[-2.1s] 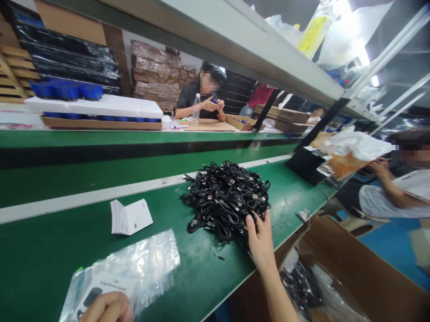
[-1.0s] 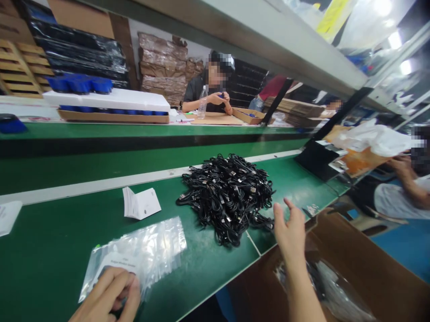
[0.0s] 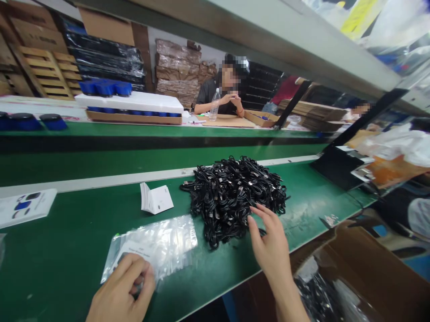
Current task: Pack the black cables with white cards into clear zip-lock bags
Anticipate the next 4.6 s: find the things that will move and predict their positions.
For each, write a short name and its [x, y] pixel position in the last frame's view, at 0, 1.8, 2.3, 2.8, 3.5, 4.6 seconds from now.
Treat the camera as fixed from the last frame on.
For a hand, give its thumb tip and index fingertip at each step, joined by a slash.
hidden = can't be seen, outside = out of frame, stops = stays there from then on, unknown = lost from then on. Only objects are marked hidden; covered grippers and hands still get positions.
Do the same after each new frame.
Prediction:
clear zip-lock bag: [133, 259] [138, 267] [143, 268] [147, 259] [149, 256] [145, 276]
white printed card: [135, 254] [133, 261] [137, 260] [142, 260] [145, 259] [137, 282]
coiled black cable: hidden [163, 286] [154, 276] [153, 260] [153, 258] [147, 273]
left hand: [150, 271]/[148, 282] [145, 295]/[153, 293] unknown
right hand: [252, 220]/[249, 213] [178, 313]/[152, 307] [174, 290]/[158, 295] [174, 265]/[171, 259] [171, 267]/[163, 275] [166, 267]/[168, 280]

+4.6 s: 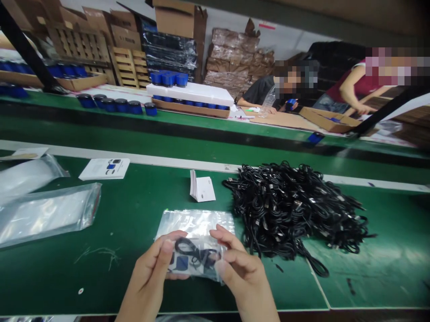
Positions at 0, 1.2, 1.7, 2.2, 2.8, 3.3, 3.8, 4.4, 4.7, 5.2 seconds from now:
clear zip-lock bag: [195, 257] [200, 260] [199, 257] [192, 274] [192, 273] [200, 276] [197, 288] [197, 294] [196, 286] [157, 311]
white printed card: [188, 259] [195, 261] [197, 263] [189, 281] [191, 278] [200, 285] [198, 292] [197, 301] [196, 293] hidden
coiled black cable: [196, 255] [193, 259] [197, 262] [189, 279] [192, 276] [201, 283] [197, 300] [197, 301] [196, 291] [154, 321]
left hand: [172, 237]/[183, 237] [199, 246]/[190, 237] [188, 239]/[181, 236] [191, 249]/[191, 258] [181, 251]/[184, 259] [193, 253]/[194, 260] [193, 263]/[199, 276] [199, 265]/[198, 283] [193, 262]/[197, 278] [147, 274]/[155, 296]
right hand: [218, 259]/[214, 269] [214, 262]/[211, 268] [216, 261]/[216, 268] [215, 260]/[214, 263] [214, 259]/[209, 268] [216, 256]/[209, 267] [206, 265]/[197, 269] [205, 263]/[206, 277] [206, 262]/[205, 278] [183, 290]/[183, 297]

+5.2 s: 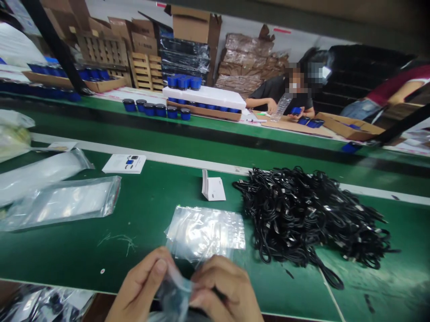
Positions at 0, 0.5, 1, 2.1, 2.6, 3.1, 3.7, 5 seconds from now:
clear zip-lock bag: [173, 293] [41, 312] hidden hidden hidden hidden hidden hidden
clear zip-lock bag: hidden [198, 252] [187, 274] [192, 251] [195, 243] [186, 239] [186, 238] [173, 208]
white printed card: hidden hidden hidden hidden hidden hidden [212, 192] [195, 256]
left hand: [164, 259]/[169, 282] [46, 301]/[51, 302] [184, 291]/[191, 257] [196, 256]/[192, 275] [198, 254]/[192, 277] [187, 249]/[179, 272] [188, 251]/[180, 273] [172, 218]/[177, 230]
right hand: [198, 277]/[197, 284] [207, 244]/[216, 251] [200, 266]/[201, 267] [197, 268]/[196, 272] [207, 260]/[199, 267] [206, 203]/[211, 193] [201, 177]/[205, 177] [207, 250]/[206, 270]

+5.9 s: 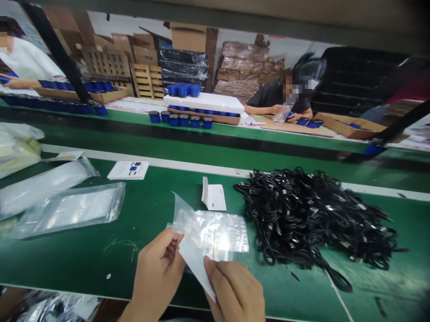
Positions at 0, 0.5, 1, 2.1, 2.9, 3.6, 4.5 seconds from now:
clear zip-lock bag: [188, 228] [190, 238] hidden [182, 237] [189, 235] [198, 252] [205, 254]
white printed card: [198, 262] [195, 241] hidden [182, 233] [187, 229] [193, 249] [201, 252]
coiled black cable: hidden hidden hidden [229, 250] [207, 252] [201, 250] [203, 256]
left hand: [182, 238]/[183, 249] [198, 264]/[200, 276] unknown
right hand: [214, 273]/[201, 264] [215, 267]/[203, 271] [240, 255]/[223, 244] [225, 253]/[218, 260] [216, 267]/[198, 256] [217, 253]/[213, 258] [218, 257]/[222, 264]

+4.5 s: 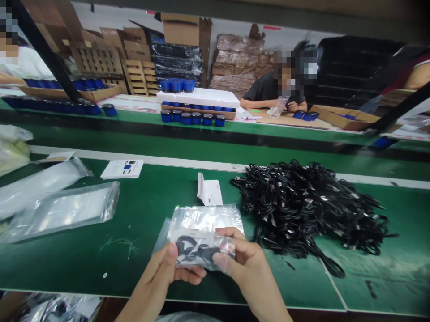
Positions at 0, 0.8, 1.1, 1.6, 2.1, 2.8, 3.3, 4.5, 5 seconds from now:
clear zip-lock bag: [200, 250] [194, 270] [197, 273] [195, 268] [197, 269] [197, 278] [198, 303] hidden hidden
white printed card: [196, 248] [194, 276] [195, 279] [195, 273] [196, 278] [197, 285] [197, 309] hidden hidden
coiled black cable: [198, 251] [194, 277] [196, 279] [196, 272] [196, 278] [197, 285] [198, 309] hidden hidden
clear zip-lock bag: hidden hidden hidden hidden hidden hidden [196, 242] [182, 246] [176, 252]
left hand: [180, 241]/[198, 254] [186, 265]/[189, 247] [193, 250]/[196, 259] [185, 248]/[186, 258] [187, 245]/[193, 253] [196, 258]/[198, 272] [192, 283]/[198, 299] [165, 235]/[160, 228] [152, 249]/[153, 261]
right hand: [213, 252]/[217, 258] [209, 265]/[207, 277] [216, 257]/[216, 257] [219, 255]/[217, 266] [205, 255]/[201, 262] [208, 259]/[208, 275] [205, 284]/[204, 301] [206, 249]/[203, 231] [202, 251]/[200, 233]

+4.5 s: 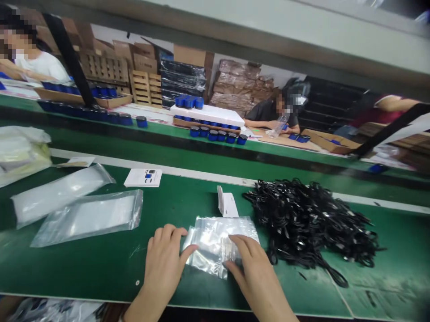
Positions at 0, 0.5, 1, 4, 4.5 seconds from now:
clear zip-lock bag: [212, 252] [213, 256] [212, 286] hidden [208, 228]
left hand: [192, 242]/[185, 236] [190, 253]/[191, 265] [196, 284]/[194, 272] unknown
right hand: [230, 257]/[228, 239] [232, 257]/[225, 241] [222, 290]/[227, 265] [225, 190]/[224, 196] unknown

